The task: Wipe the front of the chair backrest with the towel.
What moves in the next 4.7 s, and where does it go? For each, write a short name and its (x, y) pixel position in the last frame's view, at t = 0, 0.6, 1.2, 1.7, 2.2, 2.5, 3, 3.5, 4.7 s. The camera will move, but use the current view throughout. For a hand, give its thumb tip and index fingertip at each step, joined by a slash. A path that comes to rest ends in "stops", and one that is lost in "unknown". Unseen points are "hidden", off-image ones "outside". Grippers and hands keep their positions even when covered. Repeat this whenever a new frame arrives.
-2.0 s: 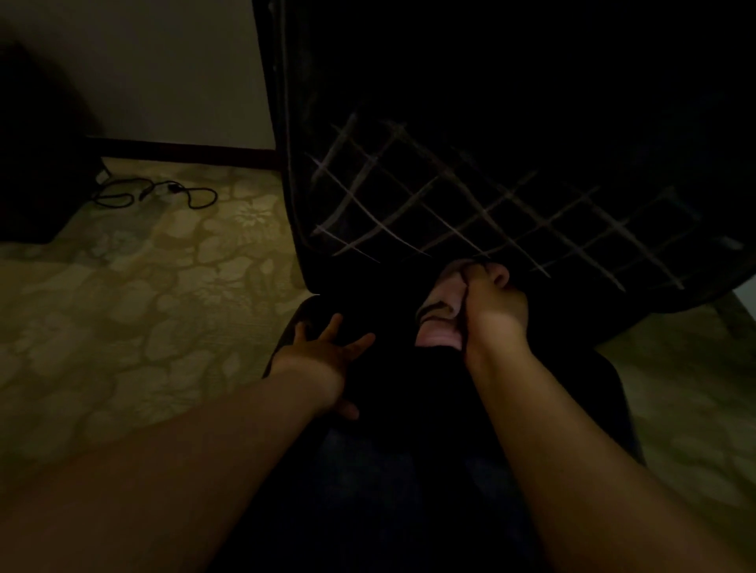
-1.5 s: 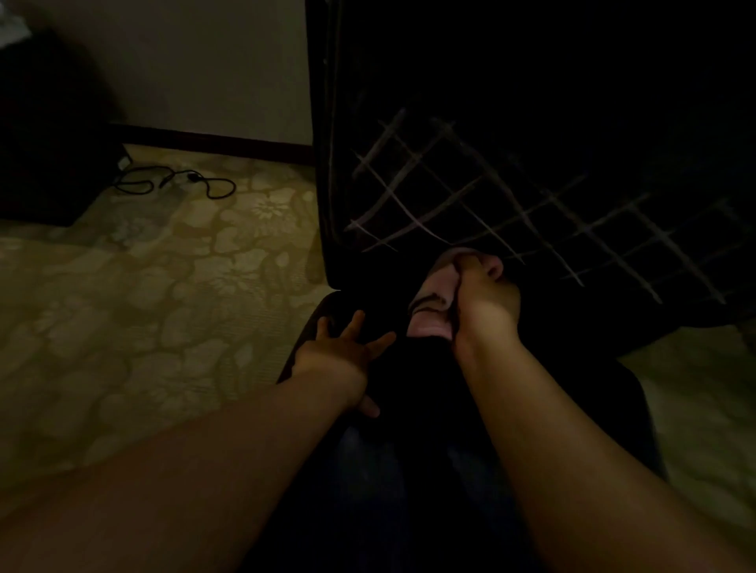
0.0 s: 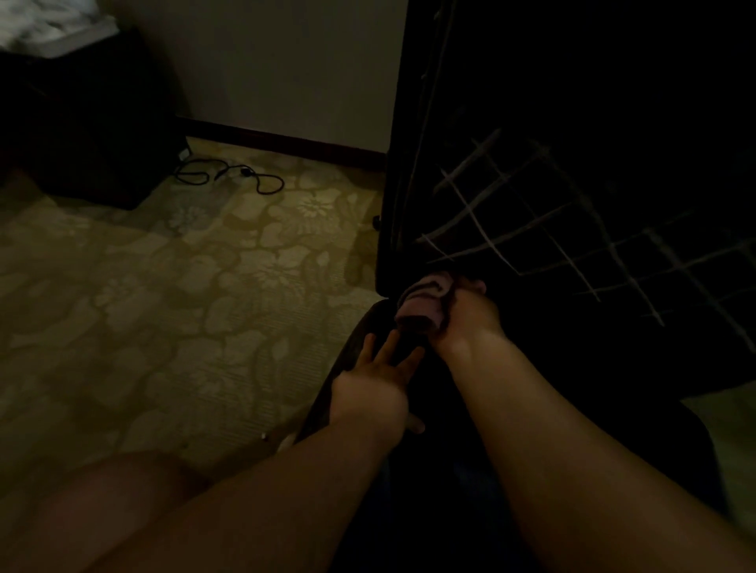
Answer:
pink striped towel: (436, 308) (407, 295) (397, 289) (489, 302) (592, 408) outside outside outside outside
left hand: (419, 428)/(424, 340) (418, 423)/(420, 343) (419, 416)/(417, 346) (419, 425)/(420, 344) (459, 462)/(468, 387) (592, 543)/(592, 416) (648, 508)/(651, 401) (616, 467)/(594, 402) (581, 464)/(574, 405)

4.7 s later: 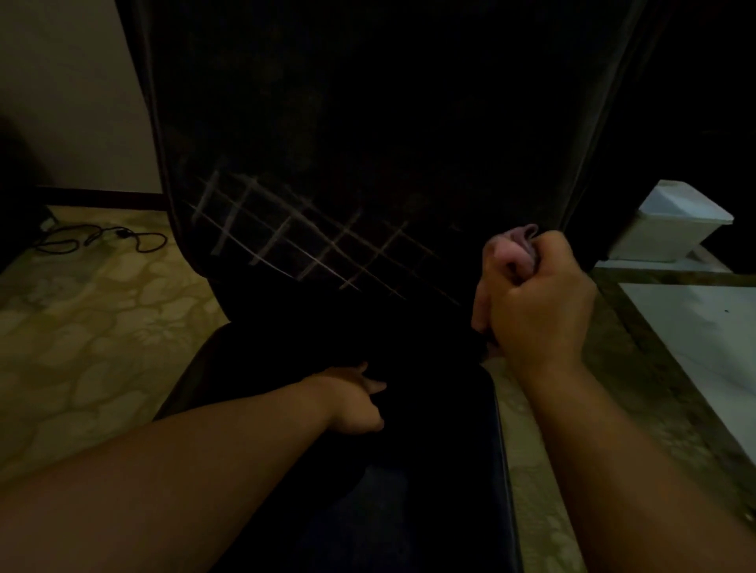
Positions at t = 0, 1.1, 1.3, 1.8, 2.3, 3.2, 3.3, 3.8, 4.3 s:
pink striped towel: (501, 269) (470, 294) (458, 329) (452, 320) (440, 330) (455, 254) (446, 294) (447, 282) (442, 302)
left hand: (381, 423)/(386, 379) (379, 425)/(380, 380) (381, 425)/(381, 380) (380, 428)/(381, 380) (379, 428)/(381, 379) (365, 431)/(377, 383) (353, 429)/(368, 381) (319, 440)/(339, 370) (318, 439)/(339, 369)
right hand: (495, 246)/(506, 262) (469, 275)/(482, 293) (459, 310)/(472, 324) (457, 294)/(470, 312) (442, 307)/(453, 324) (445, 248)/(463, 251) (444, 295)/(459, 294) (455, 276)/(459, 274) (445, 296)/(439, 273)

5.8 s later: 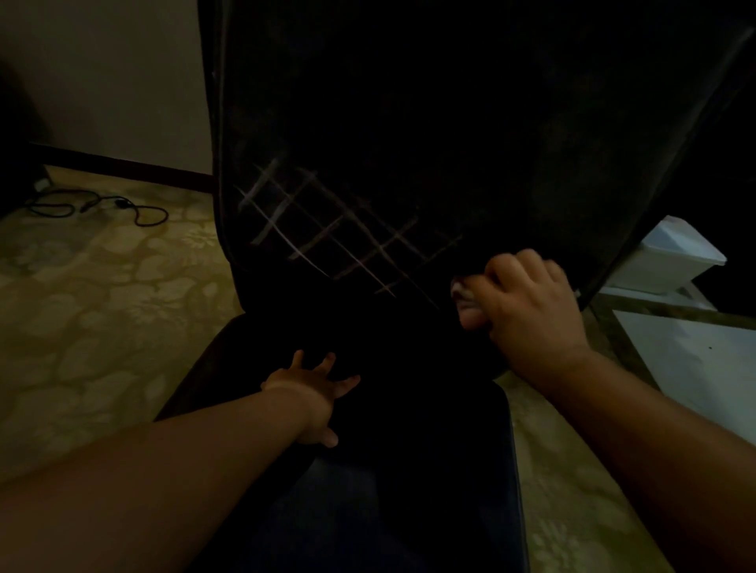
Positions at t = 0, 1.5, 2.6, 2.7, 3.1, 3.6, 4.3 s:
pink striped towel: (468, 305) (410, 352) (446, 308) (452, 302) (445, 267) (414, 310) (397, 314)
right hand: (474, 302)/(471, 283) (430, 331)/(427, 338) (462, 267)/(457, 276) (466, 258)/(461, 270) (454, 227)/(447, 233) (438, 280)/(425, 290) (415, 286)/(409, 289)

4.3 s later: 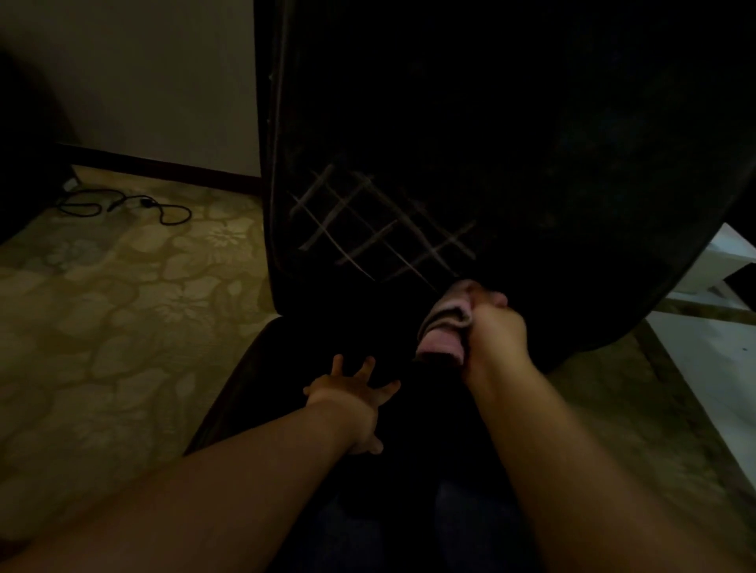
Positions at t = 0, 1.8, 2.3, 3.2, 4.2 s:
pink striped towel: (448, 321) (475, 289) (490, 251) (451, 281) (416, 292)
left hand: (380, 450)/(397, 380) (379, 450)/(396, 381) (354, 444)/(379, 374) (316, 454)/(351, 369) (318, 453)/(349, 367)
right hand: (465, 292)/(462, 296) (484, 262)/(475, 265) (502, 212)/(498, 220) (471, 242)/(461, 253) (442, 262)/(442, 266)

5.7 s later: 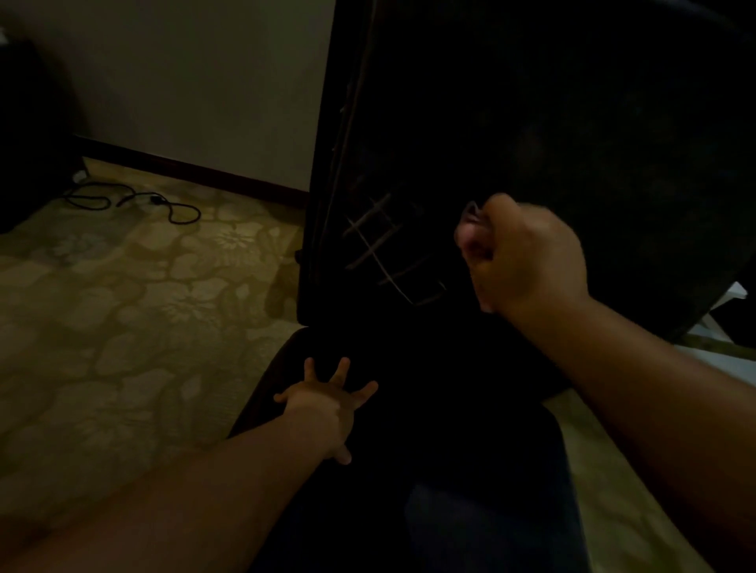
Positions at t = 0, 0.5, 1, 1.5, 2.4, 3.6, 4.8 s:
pink striped towel: (474, 236) (452, 261) (436, 242) (420, 236) (394, 234) (471, 285) (419, 308)
left hand: (345, 465)/(375, 382) (343, 464)/(374, 382) (346, 463)/(370, 382) (306, 449)/(332, 371) stops
right hand: (464, 240)/(476, 232) (450, 266)/(446, 242) (434, 239)/(429, 217) (420, 233)/(411, 208) (397, 238)/(381, 214) (464, 288)/(462, 260) (421, 308)/(417, 298)

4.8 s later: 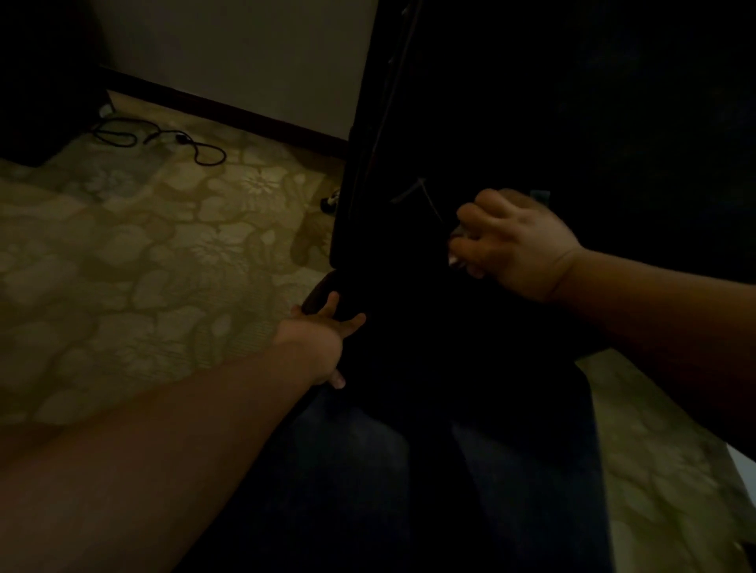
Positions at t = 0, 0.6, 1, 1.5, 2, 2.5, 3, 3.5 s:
pink striped towel: (462, 252) (451, 203) (435, 236) (421, 243) (387, 229) (491, 344) (463, 420) (482, 403)
left hand: (337, 386)/(363, 312) (339, 384)/(365, 311) (338, 385)/(364, 312) (337, 384)/(362, 311) (338, 384)/(362, 309) (336, 387)/(361, 309) (355, 415)/(373, 371) (401, 503)/(413, 427)
right hand: (465, 253)/(461, 241) (452, 210)/(447, 192) (447, 251)/(439, 234) (431, 246)/(426, 232) (399, 233)/(398, 219) (493, 353)/(491, 335) (469, 441)/(475, 390) (441, 476)/(458, 410)

